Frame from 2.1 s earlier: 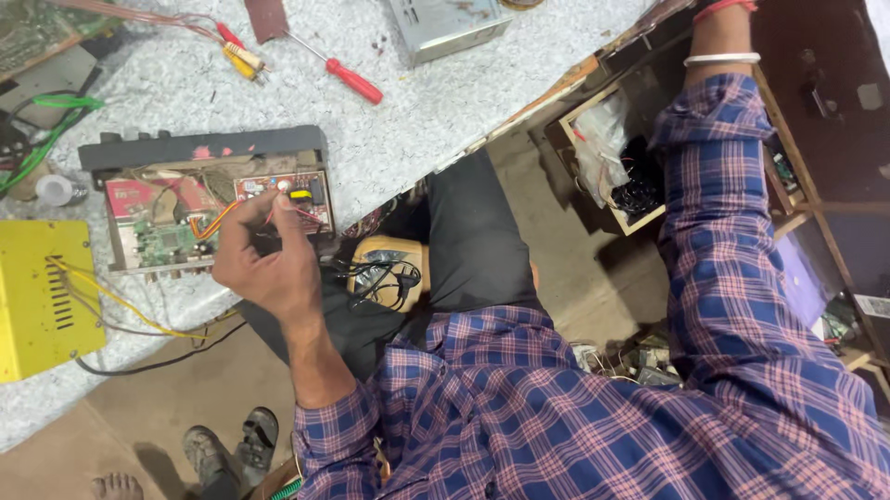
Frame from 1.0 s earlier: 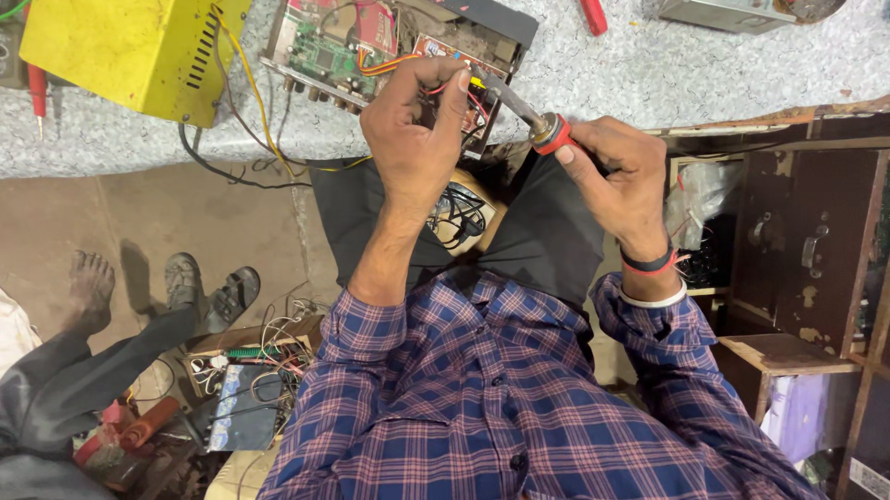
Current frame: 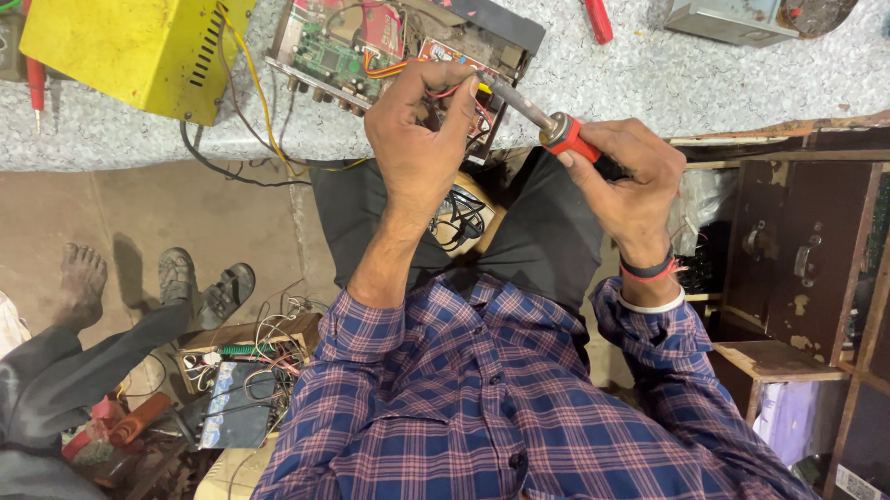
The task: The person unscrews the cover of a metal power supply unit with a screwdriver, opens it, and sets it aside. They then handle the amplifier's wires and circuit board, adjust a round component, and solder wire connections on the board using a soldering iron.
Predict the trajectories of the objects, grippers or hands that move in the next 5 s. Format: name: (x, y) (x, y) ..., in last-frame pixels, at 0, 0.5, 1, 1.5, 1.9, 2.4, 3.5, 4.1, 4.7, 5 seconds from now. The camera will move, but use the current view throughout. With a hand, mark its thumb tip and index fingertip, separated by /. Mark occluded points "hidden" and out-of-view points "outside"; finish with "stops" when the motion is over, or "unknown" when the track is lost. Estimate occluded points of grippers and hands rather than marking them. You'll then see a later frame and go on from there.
red-handled soldering iron: (560, 132) (632, 92) (565, 21) (611, 3) (575, 48) (570, 52) (610, 30) (594, 48) (567, 82) (602, 46)
thin red wire: (481, 110) (480, 106) (473, 95) (479, 102) (488, 99) (492, 97) (493, 105) (500, 96) (478, 87) (477, 96)
left hand: (473, 83)/(466, 73) (475, 83)/(468, 73) (485, 96)/(478, 83) (473, 78)/(463, 70) (487, 86)/(477, 81) (488, 96)/(482, 87) (491, 93)/(483, 83) (497, 97)/(487, 90) (475, 62)/(469, 58) (488, 95)/(479, 85)
right hand: (563, 156)/(579, 131) (598, 123)/(607, 111) (496, 101)/(544, 81) (547, 49)/(563, 47) (503, 90)/(519, 69) (504, 84)/(521, 83) (524, 83)/(573, 74) (512, 84)/(561, 87) (487, 120)/(531, 111) (520, 86)/(561, 70)

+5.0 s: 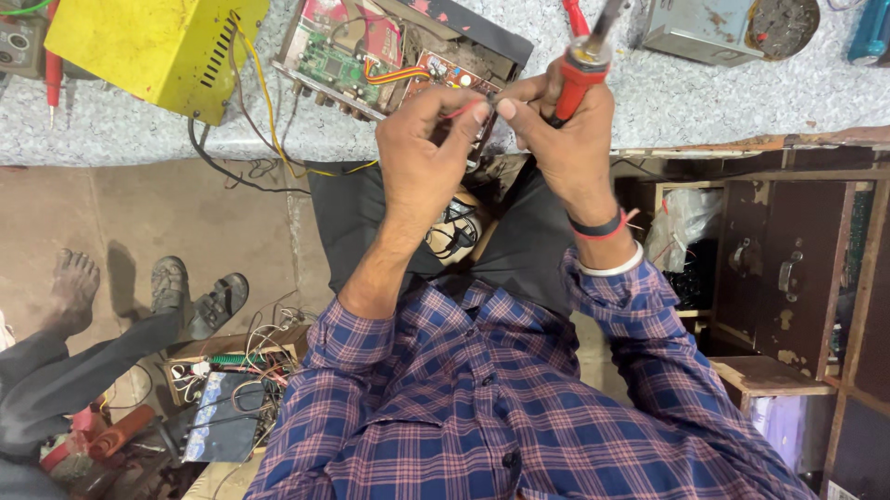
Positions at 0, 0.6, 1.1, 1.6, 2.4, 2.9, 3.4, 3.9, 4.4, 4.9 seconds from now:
red-handled soldering iron: (585, 62) (546, 135) (542, 132) (543, 128) (546, 126) (619, 74) (565, 46) (587, 41) (582, 61) (576, 61)
thin red wire: (470, 107) (446, 87) (444, 91) (445, 93) (447, 95) (468, 111) (474, 119) (469, 106) (472, 110) (472, 119)
left hand: (480, 106)/(472, 97) (455, 89)/(448, 82) (456, 93)/(450, 88) (457, 94)/(451, 85) (460, 94)/(452, 82) (484, 104)/(475, 91) (490, 114)/(483, 100) (469, 94)/(461, 87) (488, 105)/(483, 98) (492, 107)/(485, 95)
right hand: (510, 98)/(549, 84) (555, 152)/(557, 130) (547, 150)/(551, 126) (549, 147)/(554, 122) (550, 146)/(559, 121) (573, 124)/(591, 88) (502, 119)/(536, 96) (532, 85)/(554, 62) (508, 97)/(535, 89) (510, 95)/(525, 88)

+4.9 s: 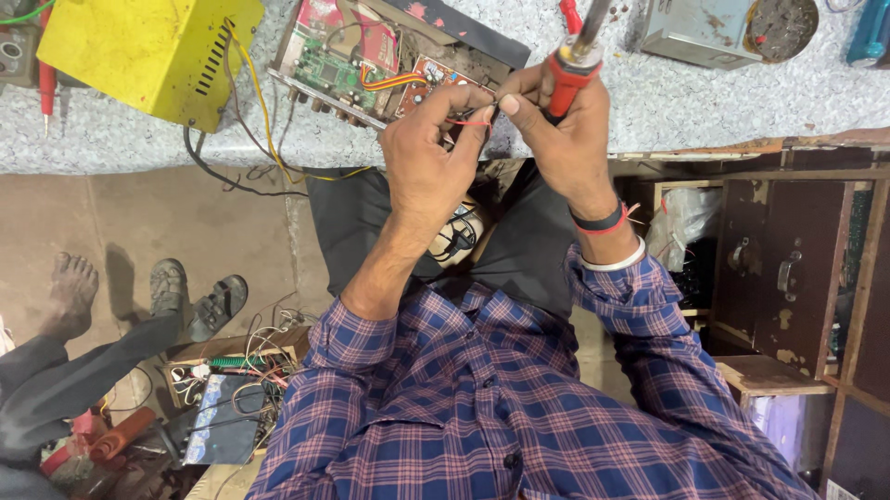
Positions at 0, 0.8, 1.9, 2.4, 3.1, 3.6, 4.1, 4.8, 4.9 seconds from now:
red-handled soldering iron: (574, 64) (584, 77) (661, 93) hidden hidden hidden hidden hidden hidden
round tin of soldering flux: (782, 26) (782, 26) (782, 26) (782, 26) (782, 26) (849, 28) (506, 80) (516, 86) (513, 86)
thin red wire: (470, 124) (473, 137) (456, 131) (454, 120) (453, 116) (475, 118) (450, 117) (469, 79) (463, 84)
left hand: (489, 111)/(482, 99) (494, 119)/(483, 108) (489, 119)/(480, 96) (426, 110)/(424, 79) (425, 103)/(422, 91) (452, 112)/(445, 98) (461, 120)/(446, 113) (477, 84)/(462, 75) (474, 84)/(460, 79)
right hand: (508, 98)/(523, 92) (507, 109)/(554, 116) (633, 114)/(640, 99) unknown

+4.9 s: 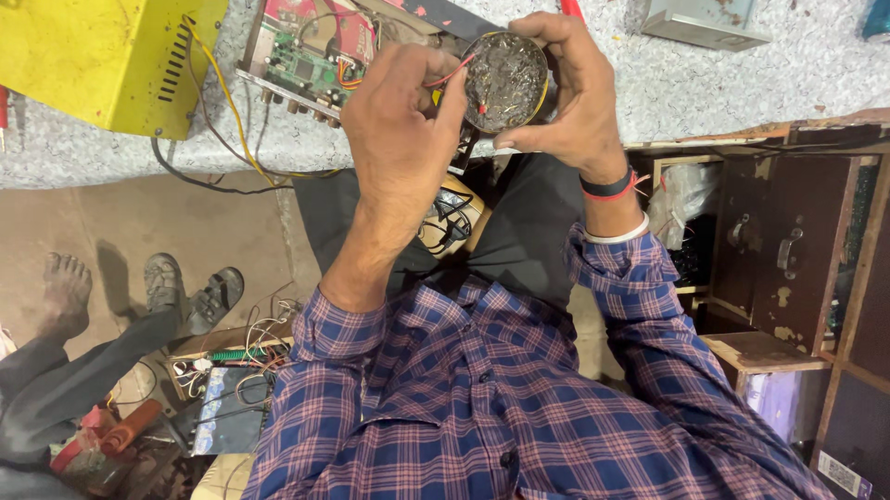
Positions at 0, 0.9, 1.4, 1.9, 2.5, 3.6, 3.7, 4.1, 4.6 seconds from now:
round tin of soldering flux: (503, 82) (507, 82) (507, 81) (511, 77) (511, 78) (515, 72) stops
thin red wire: (451, 74) (460, 64) (463, 56) (457, 63) (460, 60) (471, 58) (480, 75) (485, 96) (472, 35)
left hand: (462, 74)/(447, 70) (467, 62)/(458, 55) (476, 56)/(463, 47) (466, 65)/(452, 60) (472, 60)/(459, 57) (470, 66)/(450, 53) (473, 72)/(459, 62) (481, 102)/(485, 68) (458, 53)/(447, 39)
right hand: (494, 146)/(523, 36) (484, 149)/(522, 35) (487, 149)/(525, 35) (489, 147)/(529, 31) (486, 147)/(528, 31) (489, 141)/(533, 28) stops

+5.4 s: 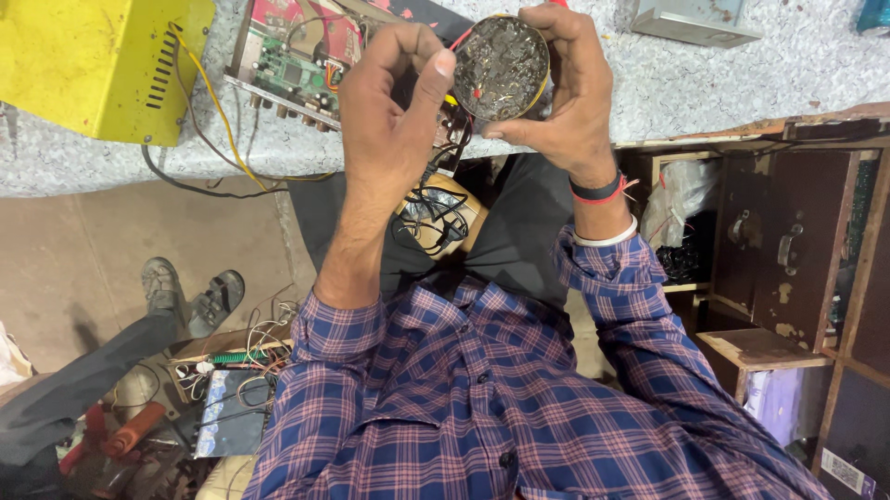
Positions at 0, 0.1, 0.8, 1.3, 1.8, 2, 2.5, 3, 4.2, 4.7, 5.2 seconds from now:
round tin of soldering flux: (501, 68) (502, 68) (508, 73) (508, 74) (509, 76) (511, 75) (511, 77) (509, 51) (549, 26) stops
left hand: (449, 59)/(441, 66) (454, 62)/(445, 69) (480, 46)/(463, 44) (480, 45)/(469, 36) (488, 45)/(473, 37) (492, 46)/(477, 39) (490, 36)/(486, 27) (466, 41)/(466, 35) unknown
right hand: (486, 135)/(531, 26) (485, 137)/(530, 26) (483, 141)/(527, 22) (482, 144)/(524, 26) (482, 145)/(524, 28) (481, 144)/(524, 27) (481, 145)/(526, 33) (484, 112)/(540, 10) unknown

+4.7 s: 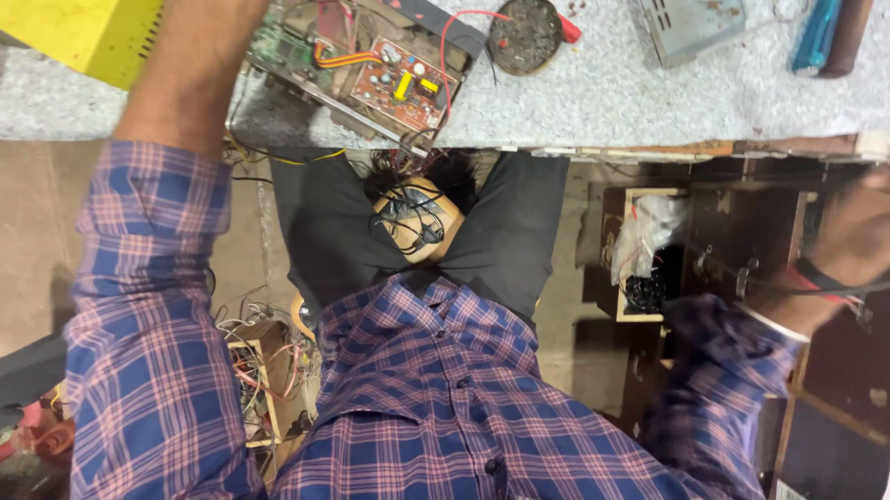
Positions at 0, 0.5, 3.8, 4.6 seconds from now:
red-handled soldering iron: hidden (666, 99) outside (649, 132)
right hand: outside (708, 113)/(686, 104) outside (702, 130)/(669, 134)

